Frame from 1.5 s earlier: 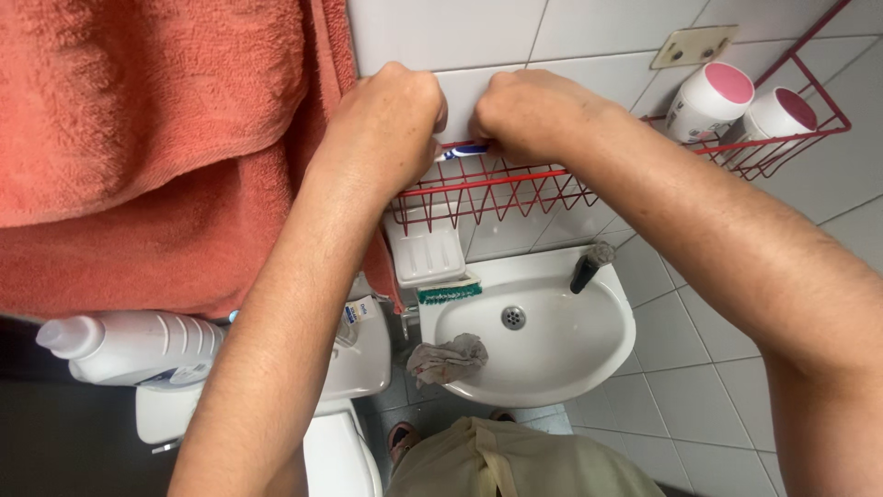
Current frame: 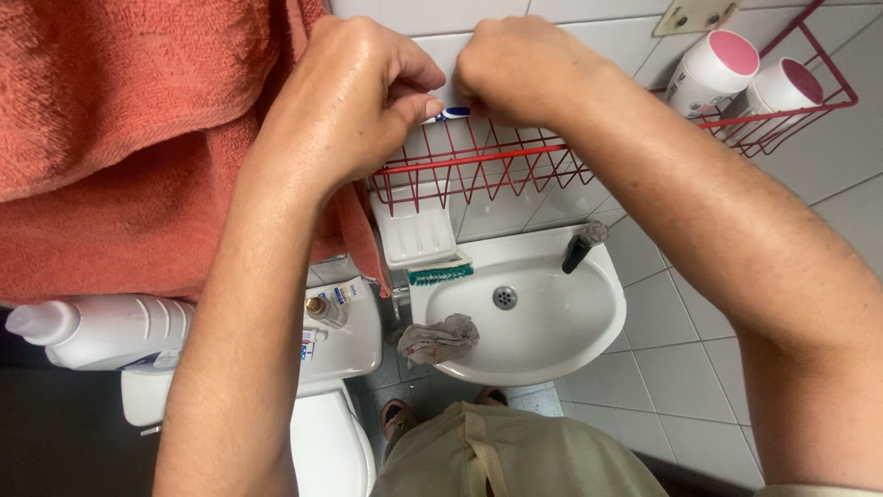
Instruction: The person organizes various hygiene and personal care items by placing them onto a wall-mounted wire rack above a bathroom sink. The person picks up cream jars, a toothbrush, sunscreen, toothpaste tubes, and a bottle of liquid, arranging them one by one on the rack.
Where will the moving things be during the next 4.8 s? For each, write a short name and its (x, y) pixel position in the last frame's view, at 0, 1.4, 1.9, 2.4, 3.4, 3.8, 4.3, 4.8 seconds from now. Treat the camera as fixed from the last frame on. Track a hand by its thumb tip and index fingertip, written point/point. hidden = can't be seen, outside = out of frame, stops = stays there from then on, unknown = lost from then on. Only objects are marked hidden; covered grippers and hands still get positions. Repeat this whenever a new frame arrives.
clear spray bottle with gold cap: (327, 312) (327, 312) (319, 313) (339, 310) (784, 369) outside outside (834, 233)
left hand: (432, 99)/(434, 75) (406, 358)/(407, 347) (340, 320)/(300, 307) (350, 310)/(328, 294) (739, 357)/(815, 310) outside outside outside
right hand: (486, 104)/(482, 103) (424, 359)/(412, 350) (386, 363)/(378, 354) (414, 340)/(410, 330) (673, 349)/(710, 281) outside (814, 210)/outside (726, 255)/(813, 200)

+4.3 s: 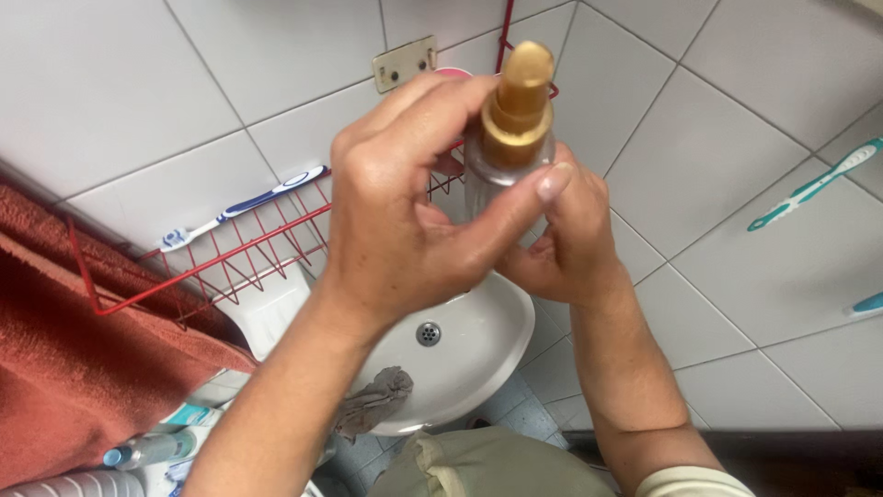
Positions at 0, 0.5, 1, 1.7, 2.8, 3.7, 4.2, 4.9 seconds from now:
clear spray bottle with gold cap: (508, 163) (482, 231) (469, 276) (449, 284) (405, 269) (400, 276) stops
left hand: (550, 177)/(518, 88) (490, 253)/(504, 177) (456, 276)/(483, 230) (440, 280)/(457, 244) (443, 259)/(404, 226) (426, 263)/(394, 263) (416, 281)/(405, 271) (434, 298)/(389, 241)
right hand: (469, 212)/(495, 166) (467, 260)/(483, 200) (458, 309)/(457, 267) (462, 324)/(445, 268) (403, 283)/(443, 268) (420, 277)/(437, 265) (392, 323)/(407, 282) (388, 315)/(418, 275)

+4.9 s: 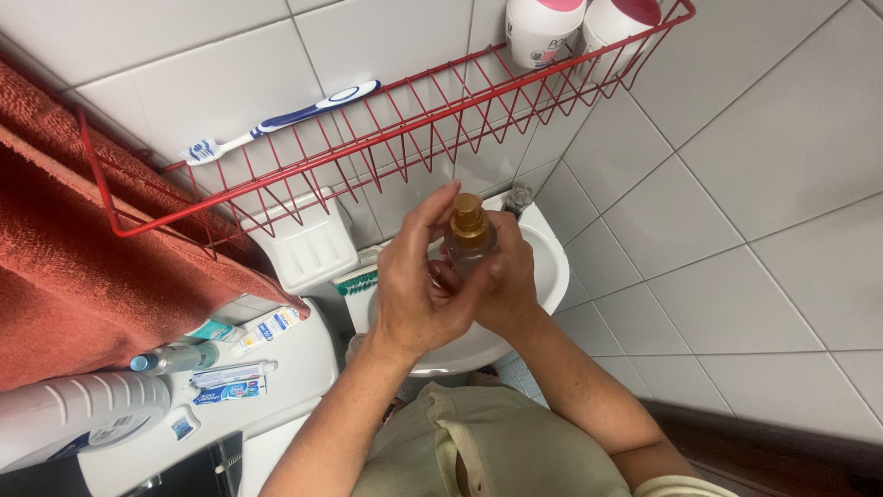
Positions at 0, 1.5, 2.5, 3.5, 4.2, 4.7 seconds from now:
clear spray bottle with gold cap: (469, 242) (449, 237) (462, 247) (466, 269) (478, 280) (477, 299)
left hand: (495, 258)/(453, 187) (475, 251)/(432, 192) (492, 280)/(449, 195) (480, 298)/(427, 179) (493, 301)/(447, 191) (499, 320)/(461, 207)
right hand: (432, 267)/(470, 227) (454, 264)/(463, 254) (456, 271)/(483, 233) (474, 289)/(461, 251) (513, 305)/(469, 262) (513, 277)/(475, 265)

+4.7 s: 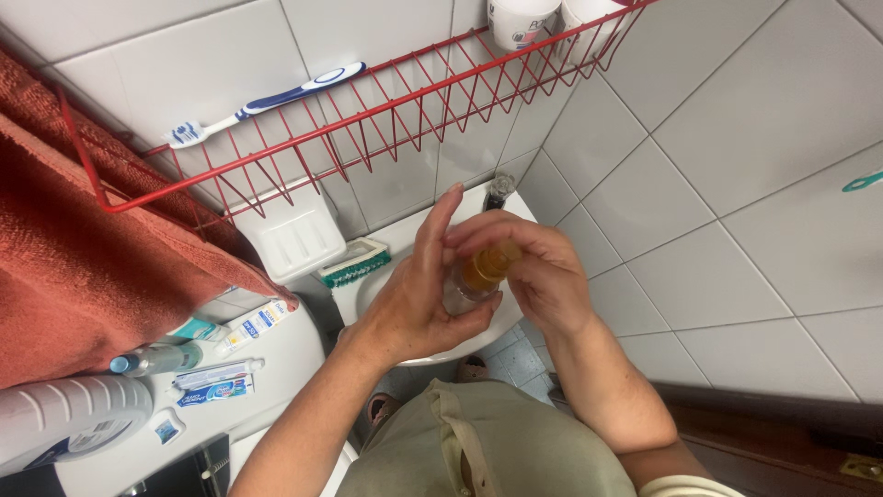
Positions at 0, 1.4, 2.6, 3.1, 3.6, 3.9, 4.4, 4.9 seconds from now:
clear spray bottle with gold cap: (469, 280) (463, 256) (447, 254) (443, 255) (444, 258) (446, 273) (451, 270) (463, 289)
left hand: (490, 302)/(452, 188) (472, 247)/(437, 207) (462, 272)/(441, 227) (436, 250)/(422, 229) (448, 268)/(441, 230) (448, 283)/(443, 248) (456, 288)/(455, 252) (461, 317)/(479, 272)
right hand: (504, 258)/(466, 247) (483, 267)/(460, 234) (489, 258)/(464, 221) (471, 264)/(451, 240) (476, 281)/(486, 241) (471, 298)/(477, 272) (470, 293)/(485, 260) (488, 306)/(505, 289)

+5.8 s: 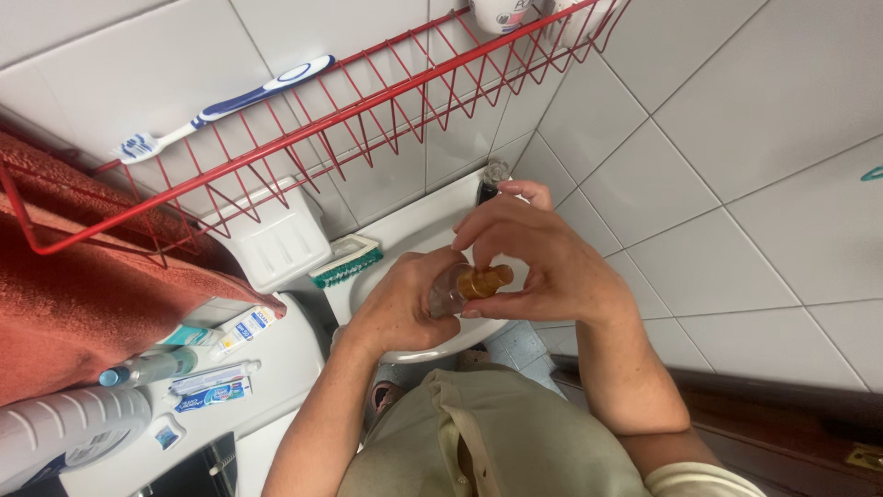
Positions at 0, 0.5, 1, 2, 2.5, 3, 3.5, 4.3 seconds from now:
clear spray bottle with gold cap: (450, 289) (439, 242) (457, 239) (462, 240) (457, 249) (458, 244) (441, 259) (439, 255)
left hand: (451, 319)/(465, 275) (464, 259)/(447, 232) (470, 252)/(453, 224) (474, 248)/(456, 236) (467, 258)/(455, 231) (469, 245)/(456, 232) (473, 240)/(465, 231) (475, 239)/(472, 226)
right hand: (468, 313)/(487, 277) (495, 225)/(501, 219) (486, 182)/(502, 154) (473, 237)/(477, 236) (460, 232)/(460, 238) (468, 221)/(463, 228) (473, 230)/(473, 226) (476, 227)/(477, 232)

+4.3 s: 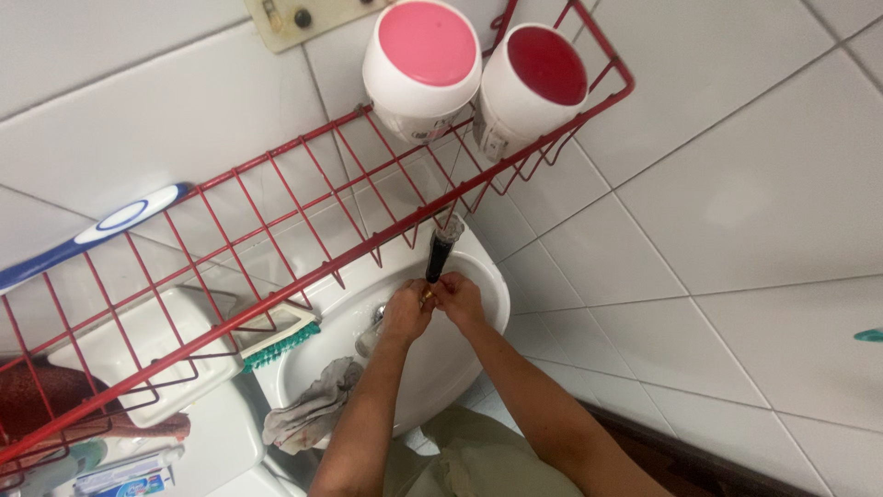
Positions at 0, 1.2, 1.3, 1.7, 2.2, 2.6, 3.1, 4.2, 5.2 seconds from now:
clear spray bottle with gold cap: (390, 320) (415, 327) (413, 334) (411, 334) (411, 331) (398, 333) (398, 333) (413, 407) hidden
clear faucet knob: (448, 228) (450, 216) (449, 217) (454, 219) (451, 227) (455, 244) stops
left hand: (431, 301)/(428, 285) (431, 279)/(427, 269) (433, 281)/(429, 273) (432, 294)/(424, 285) (418, 309)/(411, 282) (414, 312)/(403, 280) (408, 343)/(400, 311) (421, 428)/(394, 362) outside
right hand: (433, 284)/(435, 287) (458, 236)/(439, 214) (458, 235)/(437, 215) (448, 241)/(455, 210) (433, 239)/(459, 223) (419, 330)/(417, 274) (396, 353)/(400, 313) (402, 422)/(410, 340) unknown

